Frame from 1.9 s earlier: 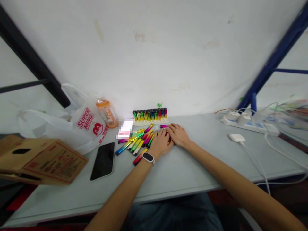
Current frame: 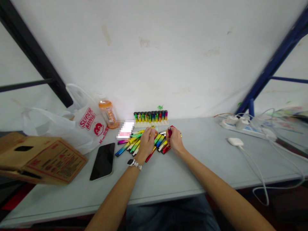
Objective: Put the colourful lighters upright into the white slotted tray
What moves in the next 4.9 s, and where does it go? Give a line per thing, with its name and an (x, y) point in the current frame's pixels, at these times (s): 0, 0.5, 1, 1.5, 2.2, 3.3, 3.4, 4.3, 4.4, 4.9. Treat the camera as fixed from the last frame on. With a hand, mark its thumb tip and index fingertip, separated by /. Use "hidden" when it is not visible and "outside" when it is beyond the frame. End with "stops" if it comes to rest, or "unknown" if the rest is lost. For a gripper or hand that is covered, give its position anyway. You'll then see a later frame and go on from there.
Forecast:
magenta and gold lighter: (170, 127) (171, 134) (169, 127) (168, 120) (164, 115) (173, 120) (172, 118) (170, 129) (170, 130) (172, 133)

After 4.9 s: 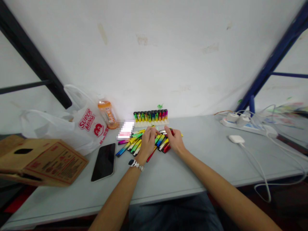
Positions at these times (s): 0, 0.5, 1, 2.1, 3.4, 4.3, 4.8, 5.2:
magenta and gold lighter: (172, 132) (171, 134) (171, 133) (167, 114) stops
right hand: (164, 127)/(169, 138) (163, 130)/(167, 137) (166, 130)/(167, 135) (165, 113)/(165, 112) (168, 132)/(170, 132) (165, 127)/(168, 136) (165, 130)/(167, 138) (163, 129)/(166, 138)

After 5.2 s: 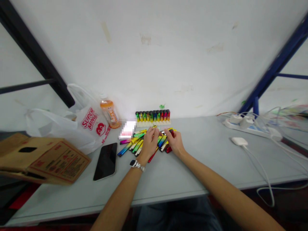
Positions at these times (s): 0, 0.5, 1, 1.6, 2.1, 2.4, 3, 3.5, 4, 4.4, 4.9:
red and gold lighter: (172, 133) (172, 131) (158, 130) (146, 116) stops
pink and gold lighter: hidden hidden hidden hidden hidden (153, 127) (150, 126) (154, 130) (155, 135) stops
left hand: (158, 129)/(161, 137) (159, 129)/(161, 134) (160, 131)/(159, 129) (147, 115)/(148, 114) (144, 118)/(149, 115) (142, 120)/(149, 114) (138, 118)/(142, 112) (159, 129)/(160, 130) (160, 132)/(156, 141) stops
right hand: (165, 130)/(169, 139) (168, 130)/(169, 138) (158, 138)/(158, 131) (160, 136)/(160, 136) (160, 134)/(160, 136) (156, 129)/(152, 128) (154, 130)/(152, 128) (157, 136)/(155, 138) (162, 138)/(160, 140) stops

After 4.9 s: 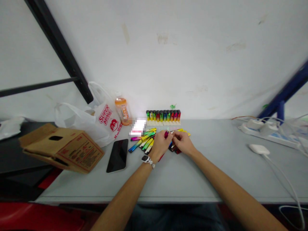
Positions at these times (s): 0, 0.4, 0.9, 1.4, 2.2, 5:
pink and gold lighter: (166, 135) (166, 133) (155, 122) (153, 117) stops
left hand: (170, 133)/(168, 140) (166, 125)/(168, 137) (161, 121)/(160, 122) (155, 116)/(155, 115) (154, 114)/(156, 113) (165, 132)/(170, 133)
right hand: (173, 138)/(172, 141) (173, 139)/(170, 140) (171, 141)/(168, 141) (170, 141)/(167, 141) (171, 137)/(167, 138) (176, 128)/(175, 142)

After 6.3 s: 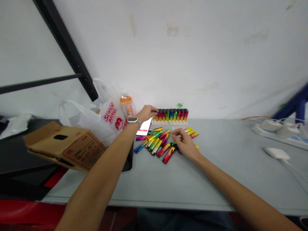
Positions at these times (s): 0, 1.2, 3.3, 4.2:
red and gold lighter: (165, 134) (165, 134) hidden (176, 134)
right hand: (173, 136)/(173, 135) (169, 128)/(169, 129) (184, 129)/(185, 138) (183, 131)/(185, 141)

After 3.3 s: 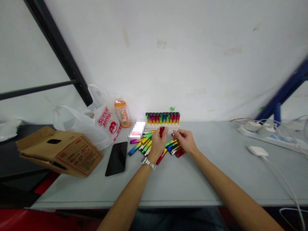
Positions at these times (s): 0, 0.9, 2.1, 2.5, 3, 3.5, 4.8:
red and gold lighter: hidden (166, 136) (163, 132) (147, 116) (144, 115) (145, 118) (148, 118)
green and gold lighter: hidden hidden (169, 143) (169, 143) (169, 143) (169, 143) (176, 136)
right hand: (173, 131)/(174, 140) (172, 132)/(175, 142) (161, 133)/(162, 133) (148, 118)/(146, 119) (145, 115)/(143, 117) (146, 119)/(145, 120) (176, 129)/(174, 140)

